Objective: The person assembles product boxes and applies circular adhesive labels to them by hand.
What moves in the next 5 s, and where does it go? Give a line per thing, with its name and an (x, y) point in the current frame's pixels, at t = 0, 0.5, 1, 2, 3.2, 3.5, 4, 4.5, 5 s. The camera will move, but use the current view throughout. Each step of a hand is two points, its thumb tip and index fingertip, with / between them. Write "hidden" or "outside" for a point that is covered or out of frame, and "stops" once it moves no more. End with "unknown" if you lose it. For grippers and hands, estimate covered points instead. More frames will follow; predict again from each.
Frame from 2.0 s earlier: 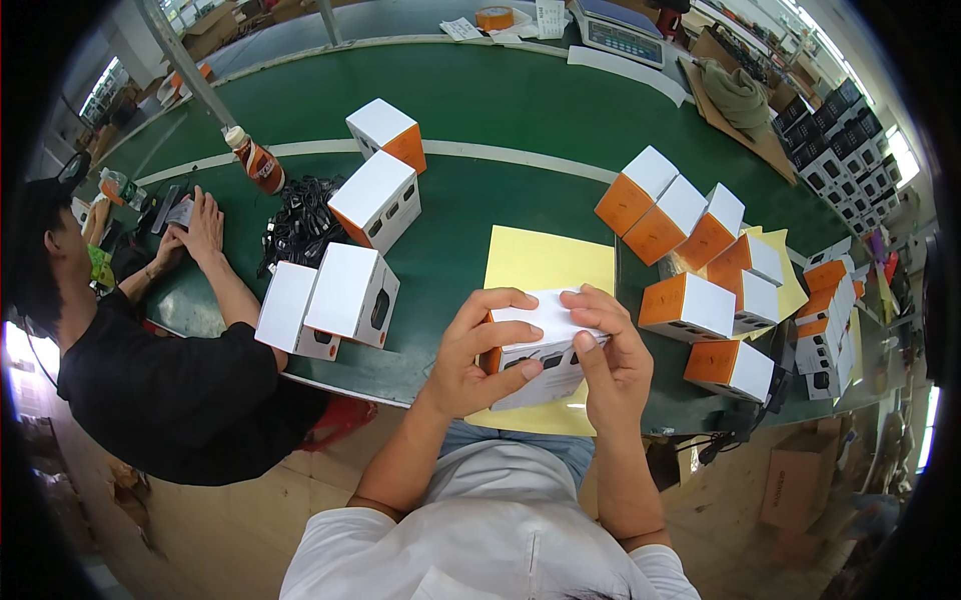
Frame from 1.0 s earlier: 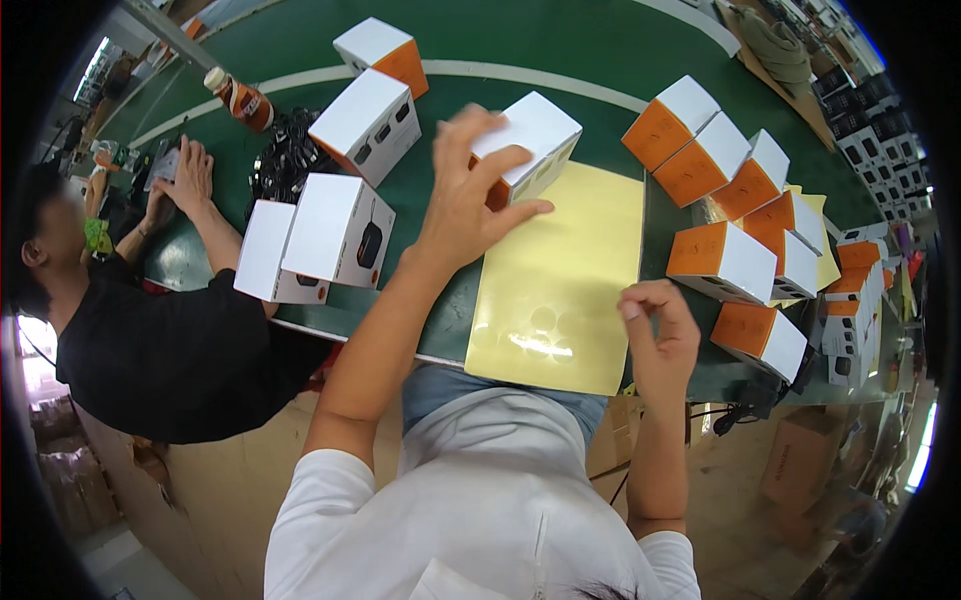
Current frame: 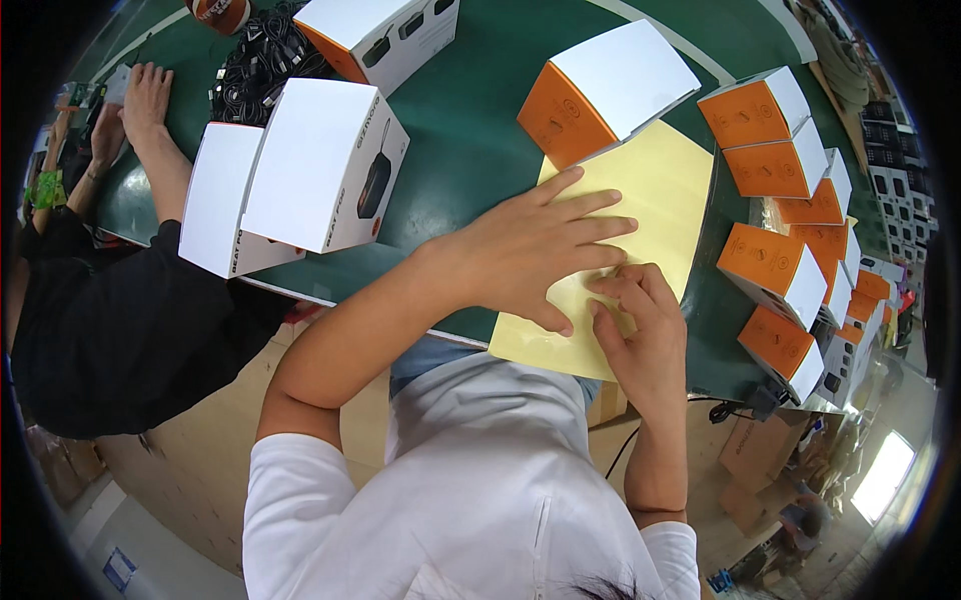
clear round adhesive label: hidden hidden (601, 290) (618, 281) (607, 310) (604, 321) (618, 311) hidden hidden
left hand: (566, 319)/(623, 259) (568, 317)/(620, 256) (570, 318)/(622, 257) (611, 286)/(609, 281) (602, 317)/(593, 310) (596, 326)/(588, 319) (609, 320)/(601, 314) (626, 299)/(619, 285) (629, 212)/(624, 203)
right hand: (600, 311)/(604, 290) (605, 309)/(603, 288) (607, 299)/(606, 287) (621, 290)/(626, 272) (612, 314)/(642, 298) (607, 324)/(642, 298) (610, 316)/(625, 313) (624, 282)/(619, 274) (550, 183)/(533, 169)

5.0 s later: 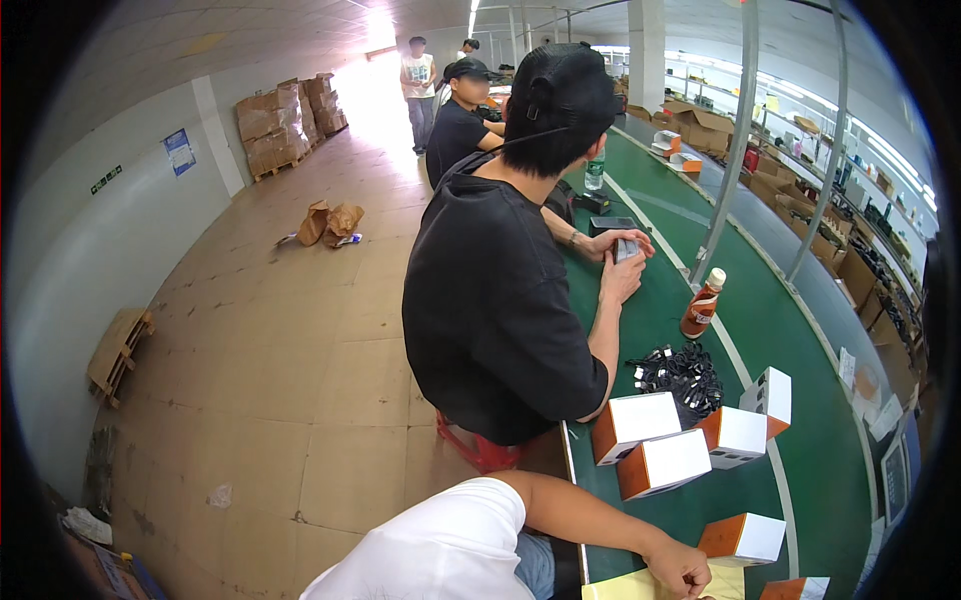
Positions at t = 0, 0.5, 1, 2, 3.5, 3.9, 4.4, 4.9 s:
clear round adhesive label: hidden hidden hidden (677, 599) (662, 580) (662, 578) (663, 580) (669, 588)
left hand: outside outside/(684, 599) outside/(677, 598) (674, 599)/(674, 599) (661, 574)/(663, 571) (659, 576)/(662, 573) (657, 581)/(662, 578) (652, 588)/(656, 586)
right hand: (673, 562)/(677, 549) (684, 566)/(685, 558) (688, 591)/(685, 587) outside (666, 587)/(669, 588) (664, 587)/(670, 587) (660, 588)/(666, 590) (656, 592)/(662, 598)

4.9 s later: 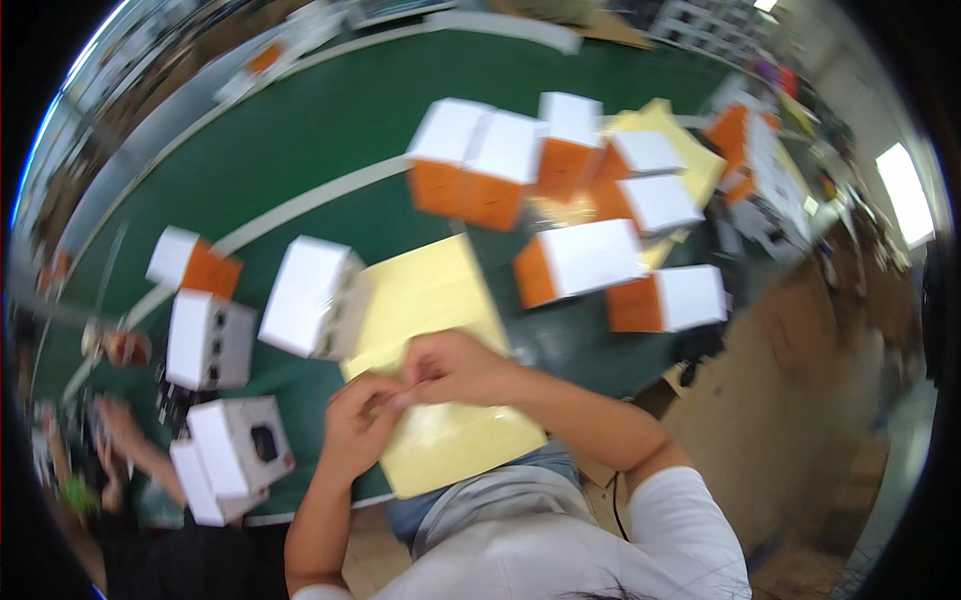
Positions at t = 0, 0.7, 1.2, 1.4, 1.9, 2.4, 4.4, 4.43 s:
clear round adhesive label: (400, 383) (415, 369) (406, 369) (406, 373) (428, 372) (430, 387) hidden hidden
left hand: (406, 396)/(403, 391) (412, 389)/(413, 381) (390, 388)/(395, 377) (395, 395)/(402, 384) (403, 394)/(413, 380) (421, 411)/(425, 391) (383, 402)/(377, 364) (383, 401)/(376, 364)
right hand: (406, 401)/(417, 385) (434, 371)/(426, 353) (435, 358)/(427, 362) (431, 367)/(418, 372) (432, 367)/(430, 375) (434, 386)/(434, 388) (383, 395)/(385, 401) (382, 397)/(386, 405)

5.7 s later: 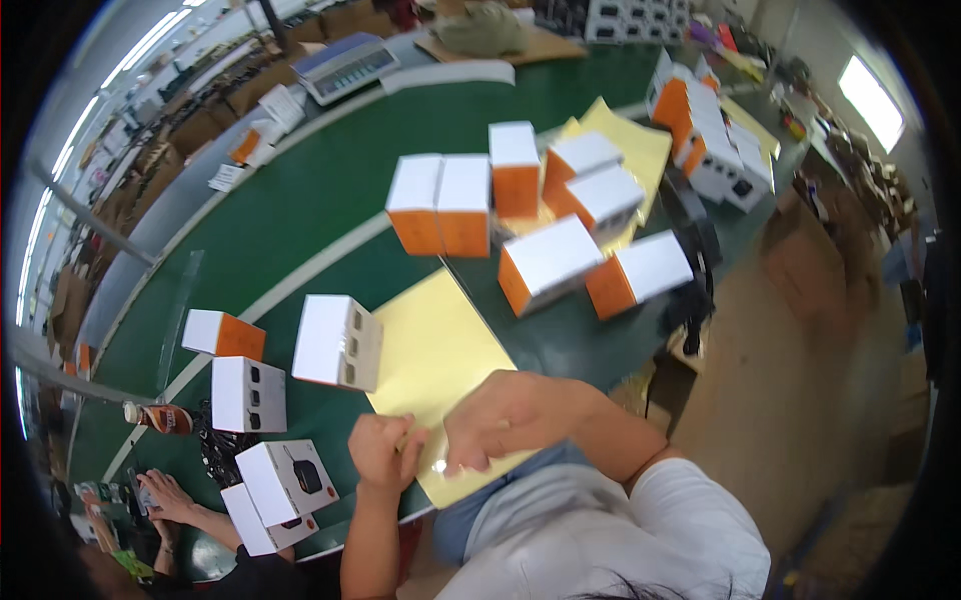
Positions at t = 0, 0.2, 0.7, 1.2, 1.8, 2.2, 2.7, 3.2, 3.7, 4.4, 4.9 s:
left hand: (434, 429)/(412, 419) (398, 420)/(392, 420) (395, 421)/(391, 419) (404, 417)/(400, 412) (406, 427)/(401, 426) (406, 423)/(402, 418) (421, 404)/(415, 401) (397, 346)/(388, 339) (380, 348)/(369, 340) (385, 361)/(359, 340) (404, 373)/(383, 371)
right hand: (471, 467)/(468, 470) (529, 594)/(522, 588) (587, 447)/(575, 451) (629, 399)/(627, 397) (635, 416)/(638, 419) (666, 383)/(667, 382) (620, 489)/(611, 487) (399, 337)/(387, 333) (413, 365)/(395, 335) (406, 365)/(388, 317) (406, 376)/(387, 348)

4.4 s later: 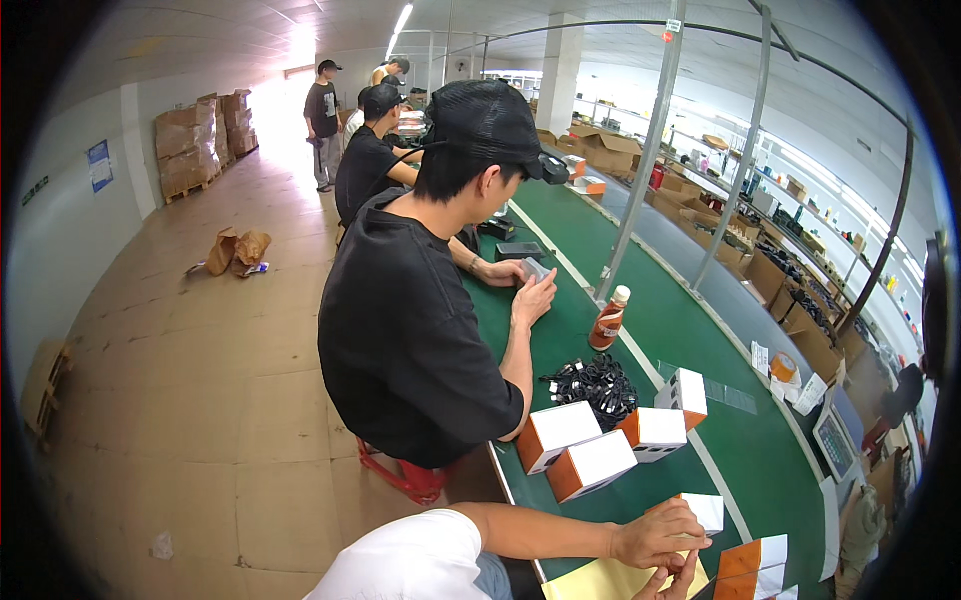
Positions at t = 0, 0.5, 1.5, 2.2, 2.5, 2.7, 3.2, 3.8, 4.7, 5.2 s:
white and orange product box: (694, 514) (694, 514) (694, 514) (674, 547) (663, 548) (664, 547) (680, 542) (681, 541) (691, 543) (690, 547)
left hand: (684, 560)/(705, 543) (677, 574)/(673, 555) (678, 491)/(689, 474) (659, 554)/(692, 533) (671, 551)/(686, 542) (671, 550)/(696, 531) (663, 560)/(704, 519) (656, 572)/(688, 539) (668, 575)/(689, 542) (683, 548)/(701, 529)
right hand: (661, 565)/(694, 551) (658, 568)/(673, 551) (695, 572)/(715, 561) (670, 558)/(715, 538) (654, 558)/(707, 543) (658, 558)/(709, 543) (661, 560)/(723, 545) (673, 567)/(693, 556) (688, 574)/(692, 569) (667, 567)/(732, 550)

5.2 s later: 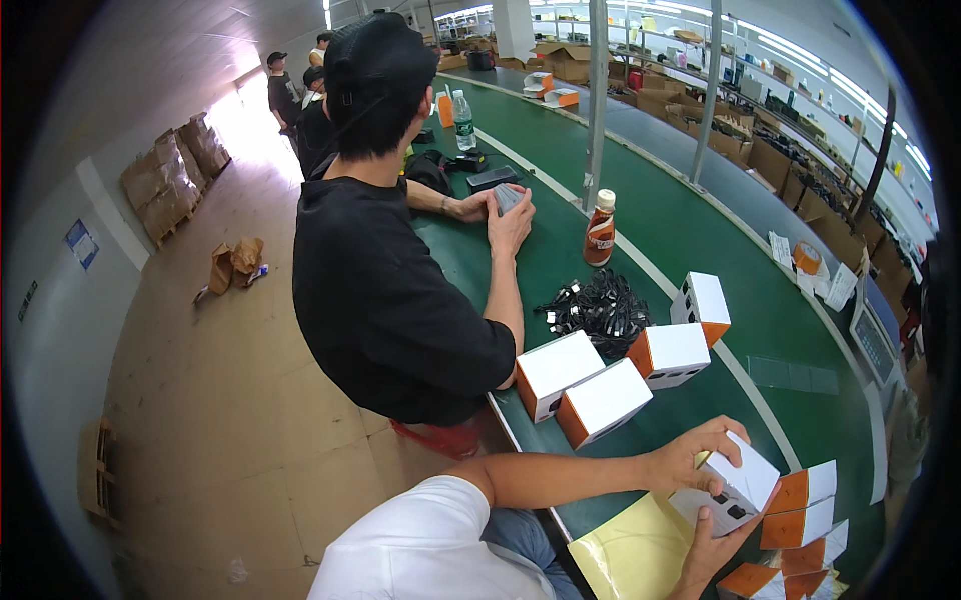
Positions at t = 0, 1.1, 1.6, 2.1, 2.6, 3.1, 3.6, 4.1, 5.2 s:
white and orange product box: (730, 484) (730, 495) (738, 496) (732, 494) (728, 497) (726, 496) (724, 498) (720, 500) (713, 505)
left hand: (717, 494)/(738, 466) (706, 477)/(721, 471) (697, 496)/(716, 487) (696, 500)/(710, 495) (694, 502)/(709, 497) (685, 507)/(703, 499) (688, 496)/(697, 494) (682, 503)/(690, 499) (695, 502)/(705, 501)
right hand: (705, 510)/(777, 483) (702, 512)/(766, 481) (701, 517)/(757, 491) (697, 520)/(751, 488) (695, 524)/(747, 486) (691, 527)/(737, 487) (688, 526)/(733, 485) (686, 528)/(730, 487) (694, 534)/(742, 490)

